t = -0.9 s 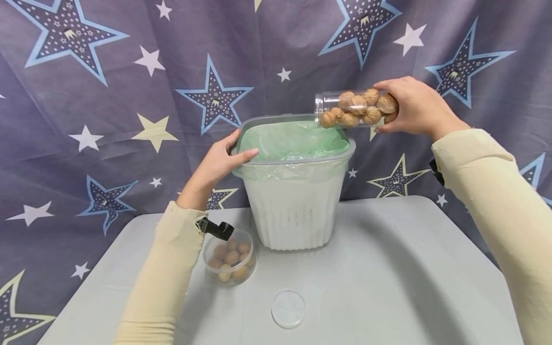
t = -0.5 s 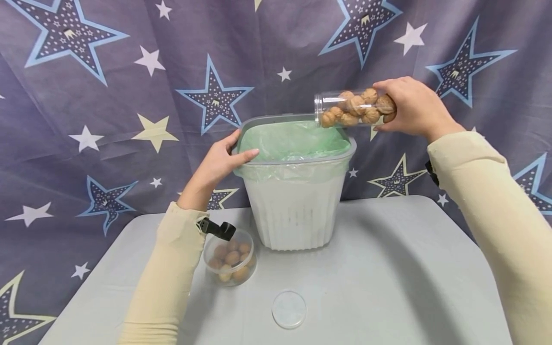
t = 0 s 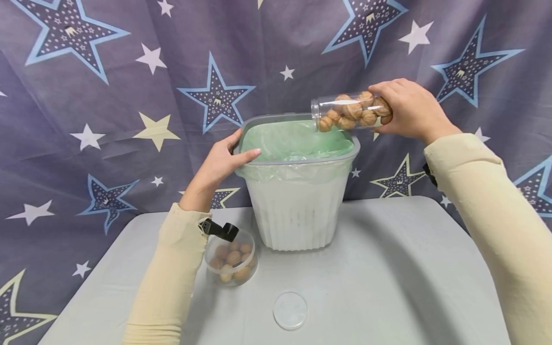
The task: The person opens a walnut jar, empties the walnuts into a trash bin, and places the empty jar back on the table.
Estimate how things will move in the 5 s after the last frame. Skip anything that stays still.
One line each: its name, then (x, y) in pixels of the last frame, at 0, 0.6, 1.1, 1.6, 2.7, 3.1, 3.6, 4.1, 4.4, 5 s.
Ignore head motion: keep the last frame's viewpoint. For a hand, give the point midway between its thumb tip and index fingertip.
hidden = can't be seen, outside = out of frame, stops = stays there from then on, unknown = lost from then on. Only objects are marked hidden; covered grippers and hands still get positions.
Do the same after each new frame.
bunch of brown walnuts: (354, 111) (350, 110) (351, 111) (344, 115) (341, 121) stops

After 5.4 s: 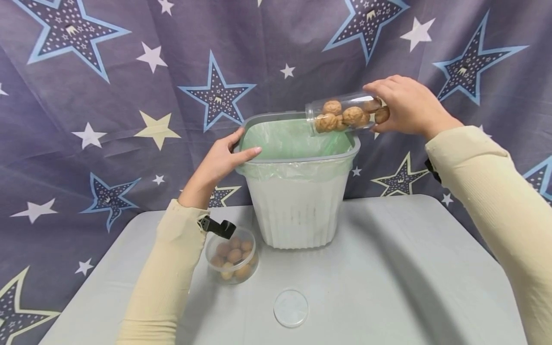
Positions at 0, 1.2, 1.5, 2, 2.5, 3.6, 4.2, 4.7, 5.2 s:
bunch of brown walnuts: (344, 118) (338, 119) (340, 121) (334, 124) (334, 121) (328, 119) (329, 119) (325, 121) (327, 117)

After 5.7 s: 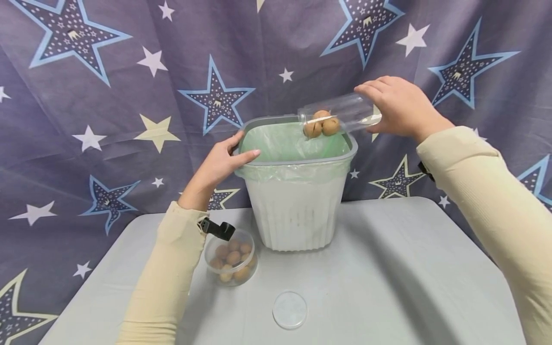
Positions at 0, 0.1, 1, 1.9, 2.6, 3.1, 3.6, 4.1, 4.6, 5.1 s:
tall clear plastic jar: (340, 114) (342, 113) (343, 113) (337, 109) (373, 76) (402, 100) (398, 132) (381, 173) (370, 209) (367, 226)
right hand: (357, 111) (357, 111) (359, 109) (355, 101) (383, 96) (391, 122) (381, 154) (368, 190) (362, 220) (357, 233)

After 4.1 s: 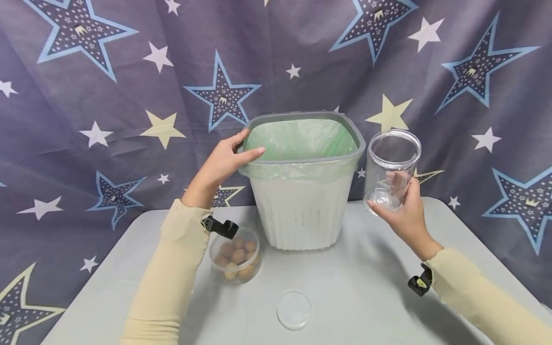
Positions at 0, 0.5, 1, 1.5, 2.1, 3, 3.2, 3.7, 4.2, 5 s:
tall clear plastic jar: (391, 172) (378, 210) (374, 227) (374, 231) (368, 238) stops
right hand: (376, 190) (369, 221) (364, 234) (362, 239) (359, 250) (359, 253) (359, 254) (373, 250) (383, 258) (371, 292)

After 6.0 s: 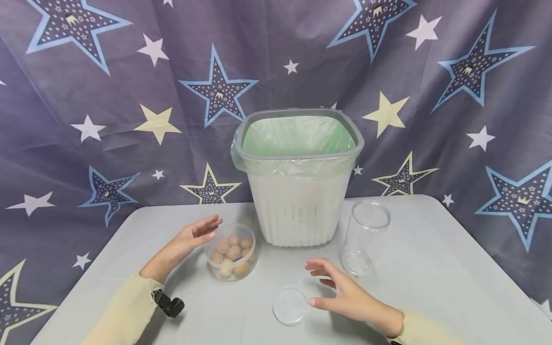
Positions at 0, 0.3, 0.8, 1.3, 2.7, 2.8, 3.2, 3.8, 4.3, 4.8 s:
round lidded plastic tub of walnuts: (231, 252) (231, 252) (231, 252) (231, 251) (232, 251) (232, 251) (239, 253) (262, 258) (285, 257) (304, 259)
left hand: (213, 225) (215, 233) (214, 237) (213, 240) (216, 244) (216, 244) (221, 245) (244, 250) (266, 250) (284, 252)
right hand: (302, 278) (280, 272) (257, 266) (246, 258) (238, 251) (238, 251) (245, 252) (270, 258) (292, 256) (311, 258)

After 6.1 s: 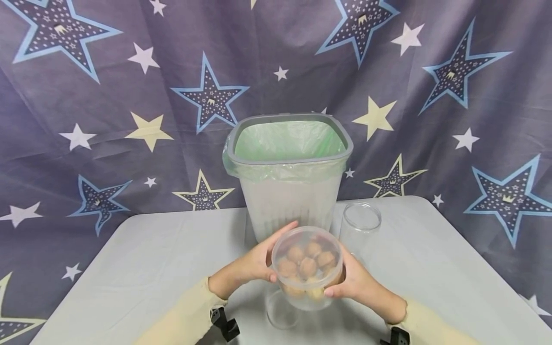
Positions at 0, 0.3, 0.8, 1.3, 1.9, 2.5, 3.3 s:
round lidded plastic tub of walnuts: (307, 267) (304, 274) (304, 277) (302, 275) (301, 270) (298, 260) (300, 255)
left hand: (282, 245) (282, 250) (283, 254) (284, 256) (284, 257) (284, 249) (285, 247)
right hand: (314, 255) (313, 261) (310, 263) (308, 263) (307, 262) (302, 256) (303, 254)

